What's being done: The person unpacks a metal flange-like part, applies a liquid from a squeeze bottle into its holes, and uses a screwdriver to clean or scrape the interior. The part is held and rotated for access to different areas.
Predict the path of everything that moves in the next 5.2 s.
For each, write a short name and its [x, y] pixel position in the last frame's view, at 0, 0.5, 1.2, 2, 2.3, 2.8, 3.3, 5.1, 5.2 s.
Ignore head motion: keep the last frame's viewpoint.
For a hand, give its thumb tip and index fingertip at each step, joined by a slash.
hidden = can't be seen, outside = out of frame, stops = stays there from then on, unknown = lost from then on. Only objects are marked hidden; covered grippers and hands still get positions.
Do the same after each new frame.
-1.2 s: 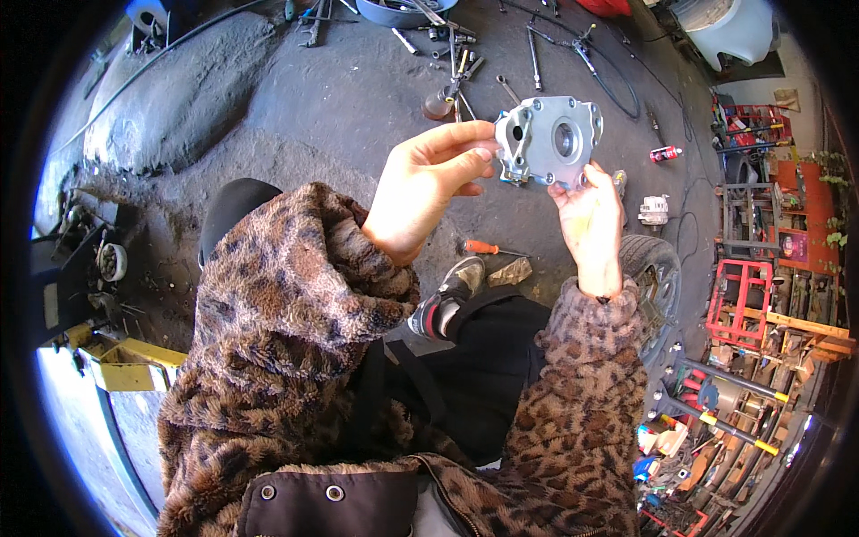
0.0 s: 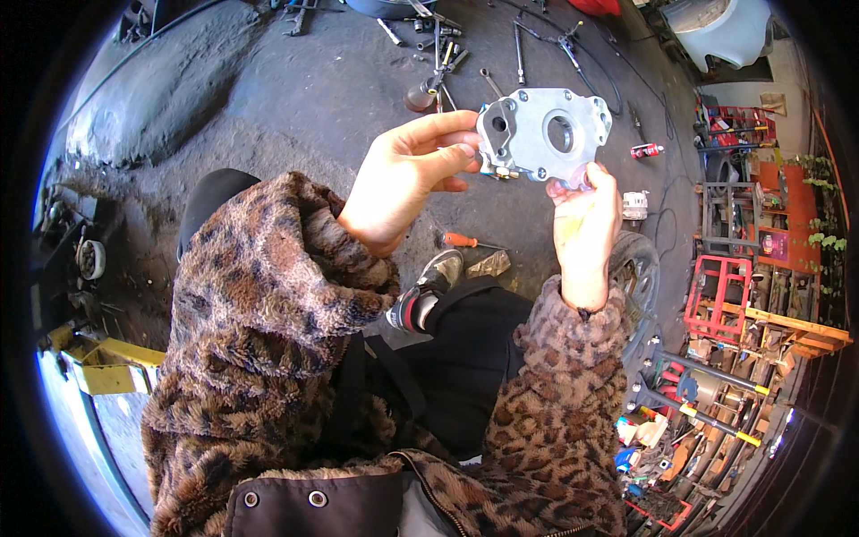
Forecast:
silver metal flange-like housing: [544, 134] [546, 133] [540, 132] [539, 133] [542, 134] [552, 131] [558, 131] [526, 136] [524, 136]
left hand: [468, 147]/[476, 122] [462, 145]/[469, 120] [461, 144]/[465, 122] [457, 146]/[461, 122] [459, 148]/[462, 119] [472, 149]/[468, 105] [477, 157]/[469, 96] [450, 144]/[446, 104] [448, 141]/[447, 104]
right hand: [598, 165]/[582, 163] [599, 166]/[582, 148] [598, 162]/[582, 159] [590, 166]/[575, 152] [590, 170]/[576, 154] [592, 173]/[584, 156] [589, 177]/[584, 160] [565, 177]/[555, 162] [566, 178]/[549, 165]

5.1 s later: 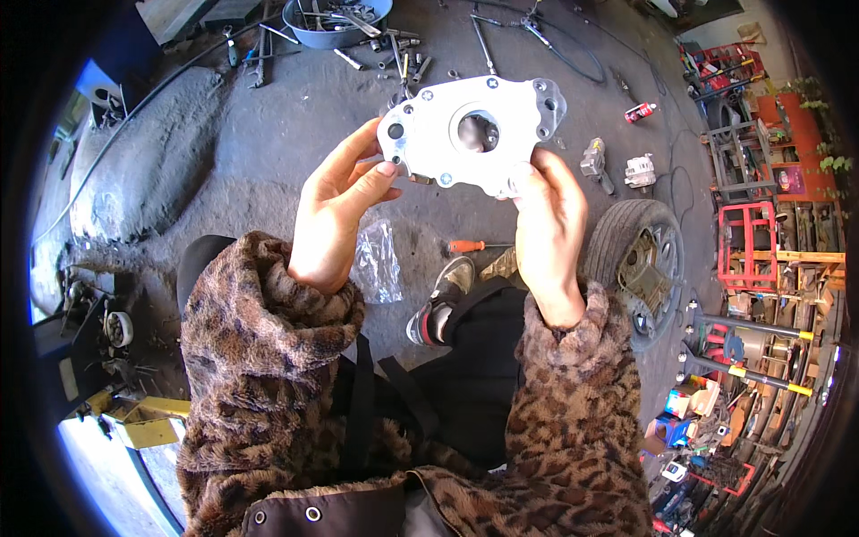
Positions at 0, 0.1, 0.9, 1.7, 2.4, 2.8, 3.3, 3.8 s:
silver metal flange-like housing: [470, 133] [469, 133] [441, 129] [401, 136] [364, 136] [386, 157] [396, 163] [404, 187]
left hand: [391, 165]/[386, 124] [388, 163]/[386, 124] [387, 154]/[412, 154] [376, 144]/[409, 142] [322, 125]/[352, 131] [351, 137]/[378, 153] [367, 136]/[385, 144] [379, 146]/[392, 168]
right hand: [523, 165]/[512, 151] [525, 165]/[508, 156] [476, 168]/[463, 175] [418, 187]/[405, 183] [409, 227]/[424, 172] [391, 239]/[400, 171] [400, 232]/[406, 174] [439, 203]/[425, 187]

